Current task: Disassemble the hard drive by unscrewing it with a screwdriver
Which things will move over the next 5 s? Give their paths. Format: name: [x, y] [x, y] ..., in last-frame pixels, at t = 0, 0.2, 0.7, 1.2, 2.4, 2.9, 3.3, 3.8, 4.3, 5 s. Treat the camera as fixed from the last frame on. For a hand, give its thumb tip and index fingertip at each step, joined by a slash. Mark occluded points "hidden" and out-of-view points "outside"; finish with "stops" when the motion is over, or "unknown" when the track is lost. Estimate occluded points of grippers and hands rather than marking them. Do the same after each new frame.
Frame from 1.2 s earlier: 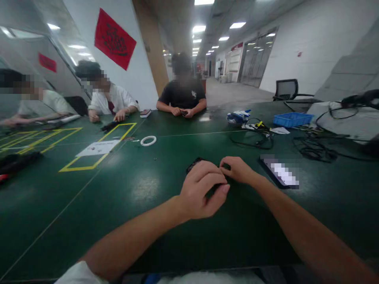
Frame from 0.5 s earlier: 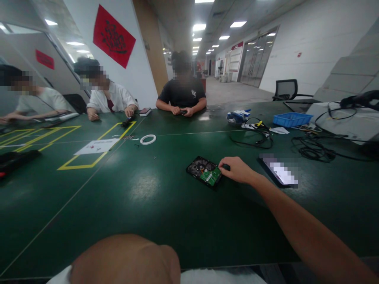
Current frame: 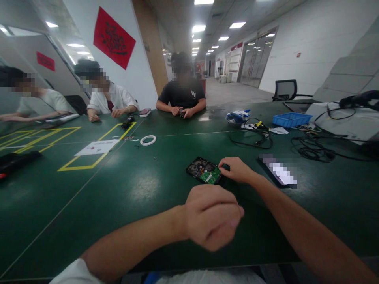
small dark-handled screwdriver: [226, 167] [225, 167] [227, 164] [235, 151] [228, 149] stops
left hand: [231, 225]/[237, 217] [220, 191]/[225, 185] [217, 188]/[218, 178] [216, 188]/[219, 177] [212, 182]/[217, 173] stops
right hand: [221, 169]/[219, 169] [221, 169]/[219, 169] [222, 166]/[222, 167] [231, 152]/[230, 142] [226, 153]/[231, 139] [224, 154]/[228, 141] [227, 152]/[229, 139] [226, 153]/[231, 141] [226, 152]/[232, 143] [227, 153]/[232, 144]

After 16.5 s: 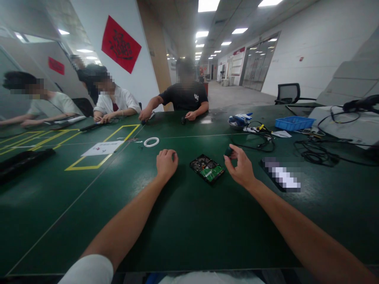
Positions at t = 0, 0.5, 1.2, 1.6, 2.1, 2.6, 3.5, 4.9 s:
small dark-handled screwdriver: [228, 153] [228, 153] [228, 153] [228, 152] [228, 152] [228, 153] [228, 153] [218, 172]
left hand: [175, 154]/[175, 153] [161, 157]/[156, 159] [159, 157]/[158, 159] [154, 157]/[155, 155] [157, 158]/[158, 159] [159, 158]/[159, 159] [164, 159]/[165, 158] [202, 173]/[203, 171]
right hand: [226, 158]/[230, 145] [226, 158]/[230, 145] [226, 158]/[230, 145] [226, 158]/[230, 145] [226, 158]/[231, 145] [226, 158]/[230, 145] [226, 158]/[231, 145] [215, 171]/[212, 167]

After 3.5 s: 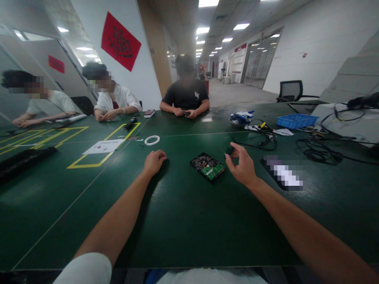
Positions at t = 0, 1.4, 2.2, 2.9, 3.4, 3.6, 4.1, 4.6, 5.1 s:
small dark-handled screwdriver: [229, 151] [220, 169] [214, 175] [221, 171] [221, 171] [222, 170] [226, 159] [235, 149] [227, 153]
left hand: [165, 157]/[165, 156] [203, 171]/[204, 169] [204, 173]/[206, 169] [207, 181]/[212, 175] [207, 180]/[211, 175] [207, 180]/[211, 175] [208, 182]/[212, 174] [210, 180]/[212, 173] [210, 178]/[214, 169]
right hand: [227, 156]/[232, 143] [216, 169]/[213, 165] [211, 175]/[207, 173] [217, 173]/[216, 173] [216, 171]/[215, 172] [217, 170]/[216, 171] [223, 159]/[223, 149] [233, 153]/[235, 142] [225, 157]/[230, 145]

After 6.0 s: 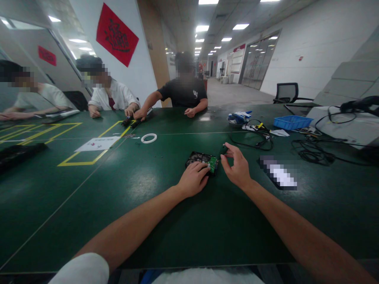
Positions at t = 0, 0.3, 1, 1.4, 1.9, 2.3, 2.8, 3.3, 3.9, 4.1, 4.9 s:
left hand: [208, 177]/[213, 169] [208, 177]/[212, 168] [208, 177]/[213, 169] [208, 177]/[212, 168] [206, 174]/[209, 168] [201, 166]/[197, 156] [204, 175]/[204, 162] stops

